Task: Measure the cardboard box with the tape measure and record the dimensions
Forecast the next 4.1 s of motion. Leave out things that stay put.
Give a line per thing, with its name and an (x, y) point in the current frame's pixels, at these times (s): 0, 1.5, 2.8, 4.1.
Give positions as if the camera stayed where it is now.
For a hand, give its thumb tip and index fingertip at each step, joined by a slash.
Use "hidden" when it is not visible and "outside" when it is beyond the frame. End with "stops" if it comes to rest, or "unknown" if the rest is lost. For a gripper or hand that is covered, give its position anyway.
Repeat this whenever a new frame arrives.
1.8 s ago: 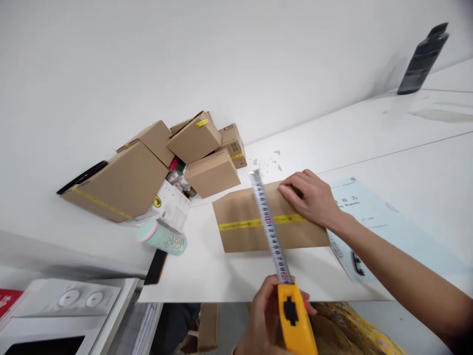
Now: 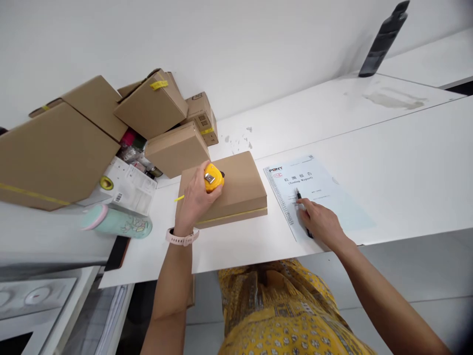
black and clear pen: (304, 213) (335, 225) (330, 226) (331, 226)
left hand: (217, 183)/(208, 161) (299, 255)/(304, 242) (296, 254)/(299, 237) (296, 254)/(299, 237)
right hand: (299, 208)/(296, 206) (295, 220)/(301, 224) (294, 224)/(303, 231) (295, 224)/(304, 231)

